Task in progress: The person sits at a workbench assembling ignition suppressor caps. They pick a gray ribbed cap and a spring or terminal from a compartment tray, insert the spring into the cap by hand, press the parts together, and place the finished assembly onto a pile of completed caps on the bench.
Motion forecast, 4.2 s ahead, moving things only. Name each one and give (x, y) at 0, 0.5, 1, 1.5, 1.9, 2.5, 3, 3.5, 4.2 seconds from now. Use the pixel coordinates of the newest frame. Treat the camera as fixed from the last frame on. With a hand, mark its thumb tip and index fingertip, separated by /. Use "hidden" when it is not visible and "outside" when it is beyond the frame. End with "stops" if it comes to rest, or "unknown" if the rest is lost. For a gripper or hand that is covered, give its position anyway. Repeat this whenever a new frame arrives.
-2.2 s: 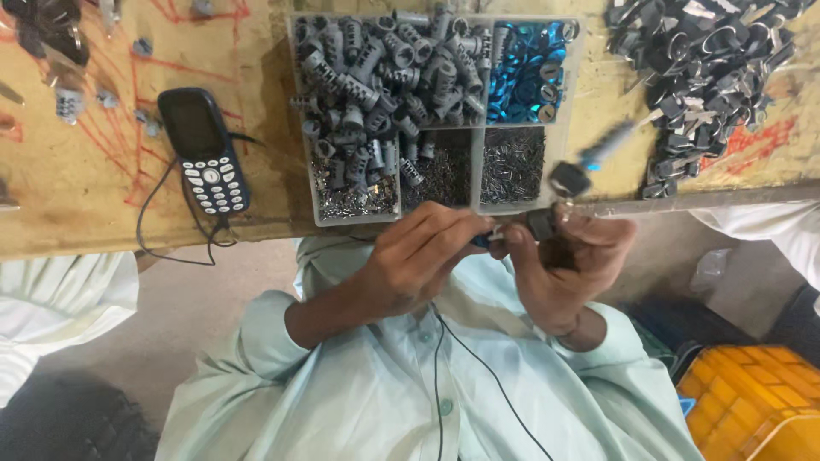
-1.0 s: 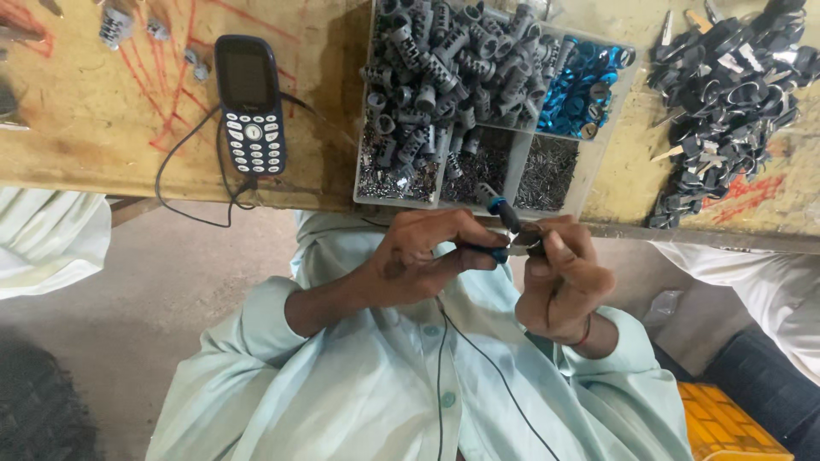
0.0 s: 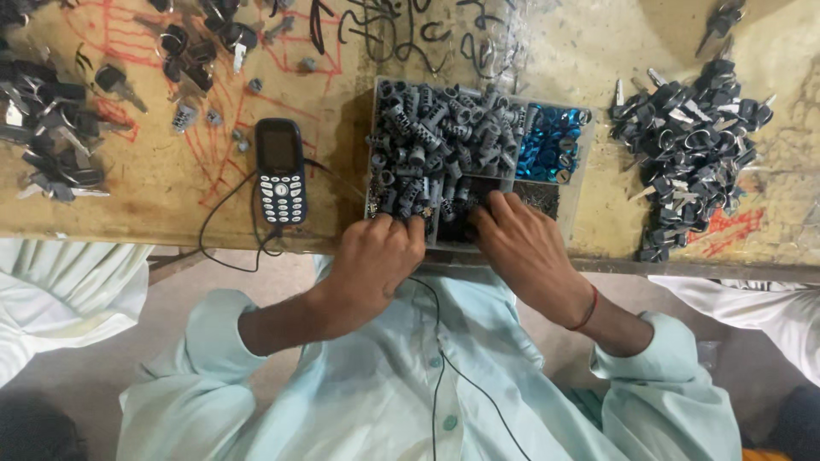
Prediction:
left hand: (391, 254)/(405, 241) (413, 248)/(407, 244) (461, 270)/(456, 254) (475, 258)/(478, 245) (475, 265)/(481, 249) (478, 280)/(483, 263) (476, 264)/(475, 241) (481, 277)/(487, 266) (473, 267)/(475, 256)
right hand: (484, 237)/(480, 219) (480, 233)/(486, 225) (502, 246)/(488, 250) (499, 258)/(487, 263) (497, 259)/(488, 263) (490, 272)/(496, 267) (495, 263)/(490, 265) (499, 271)/(502, 232) (550, 239)/(546, 226)

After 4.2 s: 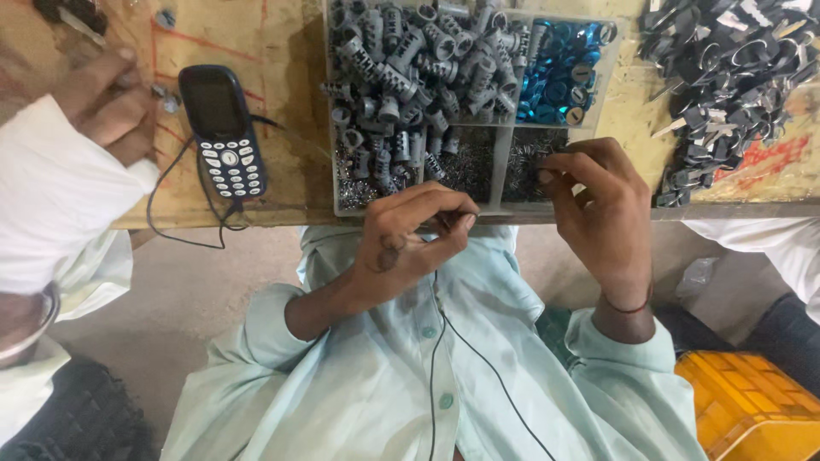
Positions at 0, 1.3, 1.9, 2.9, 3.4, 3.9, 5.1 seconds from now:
gray ribbed lock cylinder: (456, 219) (479, 242) (496, 221) (481, 237) (474, 233) hidden (494, 224)
left hand: (468, 220)/(470, 208) (467, 248)/(472, 240) (479, 233)/(476, 228) (469, 246)/(457, 249) (480, 251)/(478, 219) (477, 296)/(492, 283) (469, 247)/(490, 229)
right hand: (555, 178)/(551, 165) (492, 240)/(498, 206) (496, 233)/(495, 205) (506, 232)/(485, 226) (479, 251)/(491, 216) (519, 180)/(518, 175) (578, 146)/(579, 135)

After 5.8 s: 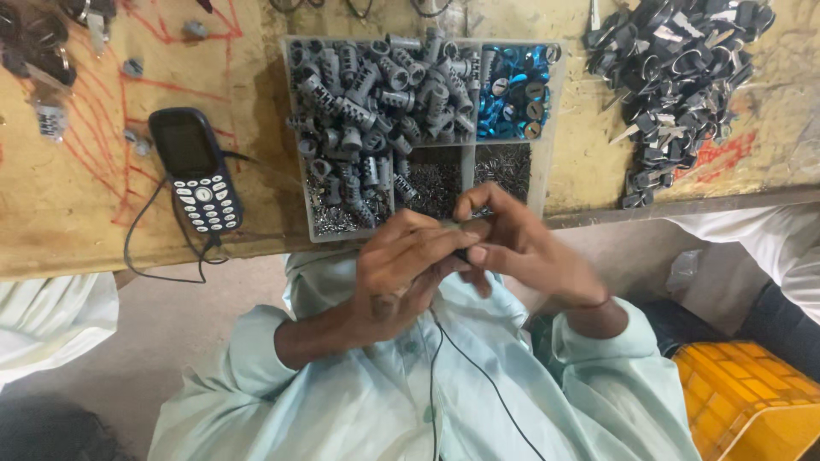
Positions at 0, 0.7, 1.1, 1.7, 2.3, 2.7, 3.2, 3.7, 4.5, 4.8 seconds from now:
gray ribbed lock cylinder: (461, 251) (457, 240) hidden hidden (568, 147) stops
shiny blue metal cap: (509, 190) (464, 241) (462, 244) (517, 202) (579, 155) stops
black key pair on a ring: hidden (502, 230) (484, 239) (534, 205) (588, 169) stops
gray ribbed lock cylinder: hidden hidden hidden hidden hidden hidden hidden hidden (425, 230) (461, 235)
left hand: (461, 263)/(470, 234) (451, 247)/(462, 224) (435, 251)/(452, 223) (360, 244)/(373, 210) (377, 235)/(378, 214) (385, 229)/(389, 217) (385, 232)/(377, 209) (375, 227)/(378, 200) (428, 225)/(438, 205) (453, 236)/(460, 220)
right hand: (465, 258)/(457, 221) (509, 225)/(492, 202) (494, 239)/(474, 194) (524, 164)/(522, 151) (449, 202)/(449, 182) (451, 194)/(452, 181) (454, 187)/(457, 175) (450, 196)/(453, 182) (477, 215)/(479, 208) (478, 227)/(473, 224)

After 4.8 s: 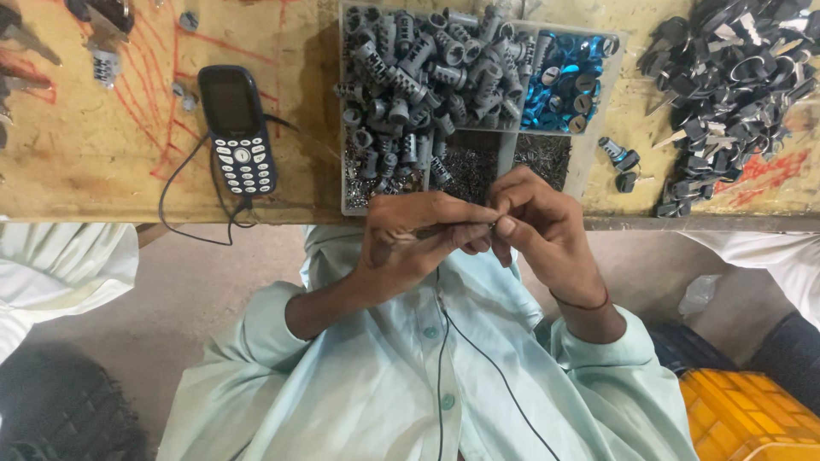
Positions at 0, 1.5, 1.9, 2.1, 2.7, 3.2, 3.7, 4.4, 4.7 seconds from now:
gray ribbed lock cylinder: (487, 227) (483, 251) (485, 255) (483, 253) (465, 251) (485, 228) (479, 234) (477, 242) (492, 224)
left hand: (478, 227)/(488, 211) (472, 248)/(479, 244) (475, 253)/(481, 244) (469, 257)/(476, 245) (469, 258)/(472, 253) (477, 237)/(473, 231) (475, 238)/(462, 237) (480, 256)/(484, 242) (475, 247)/(489, 236)
right hand: (504, 222)/(498, 219) (489, 263)/(498, 259) (497, 262)/(498, 259) (488, 244)/(504, 234) (464, 187)/(471, 166) (497, 230)/(496, 212) (495, 236)/(489, 215) (585, 94)/(592, 87) (557, 203)/(559, 194)

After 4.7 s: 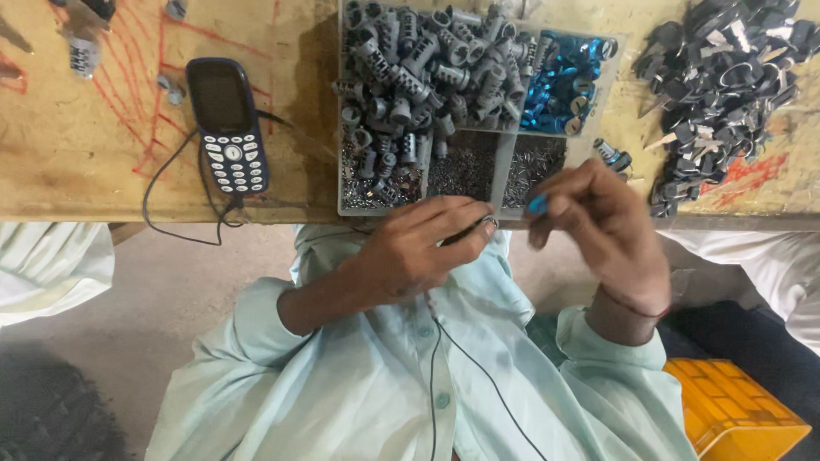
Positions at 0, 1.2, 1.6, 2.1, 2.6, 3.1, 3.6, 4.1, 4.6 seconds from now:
gray ribbed lock cylinder: (605, 151) (615, 130) (482, 188) (519, 179) (519, 201) (549, 177) hidden hidden hidden
shiny blue metal cap: (614, 159) (617, 142) (500, 192) (515, 194) (516, 216) hidden hidden hidden hidden
black key pair on a ring: (623, 164) (623, 168) (525, 210) (506, 223) (510, 248) (545, 200) hidden hidden hidden
gray ribbed lock cylinder: (486, 223) (475, 237) (478, 237) (480, 246) (476, 261) hidden hidden hidden hidden
shiny blue metal cap: (537, 205) (485, 236) (487, 238) (491, 246) (487, 261) hidden hidden hidden hidden
left hand: (468, 246)/(483, 235) (483, 245)/(491, 219) (477, 240)/(486, 217) (478, 253)/(483, 228) (476, 270)/(476, 244) (434, 265)/(424, 254) (377, 204)/(394, 178) (403, 216)/(401, 200) (403, 214)/(408, 197)
right hand: (549, 202)/(551, 193) (618, 178)/(636, 173) (523, 221)/(559, 218) (504, 233)/(521, 232) (514, 260)/(539, 258) (496, 197)/(550, 122) (473, 185)/(478, 178) (478, 192)/(481, 180) (486, 192)/(488, 188)

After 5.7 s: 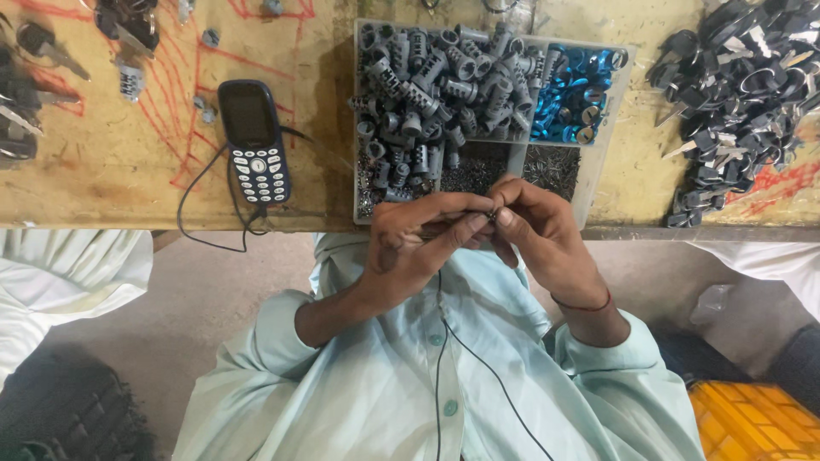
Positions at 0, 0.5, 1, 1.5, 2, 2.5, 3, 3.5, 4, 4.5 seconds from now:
gray ribbed lock cylinder: (487, 218) (482, 226) (485, 219) (488, 221) (488, 221) (481, 222) (478, 223) (474, 230) (484, 253) (474, 254)
left hand: (475, 222)/(486, 202) (470, 229)/(481, 209) (471, 219)/(478, 201) (476, 230)/(483, 207) (474, 229)/(481, 207) (466, 223)/(473, 207) (464, 227)/(471, 213) (465, 230)/(470, 217) (478, 256)/(480, 239) (480, 266)/(484, 255)
right hand: (503, 211)/(490, 213) (499, 224)/(493, 221) (505, 214)/(498, 218) (500, 218)/(496, 216) (504, 216)/(496, 218) (505, 203)/(504, 196) (495, 211)/(492, 208) (499, 215)/(500, 201) (493, 253)/(498, 218) (559, 198)/(561, 189)

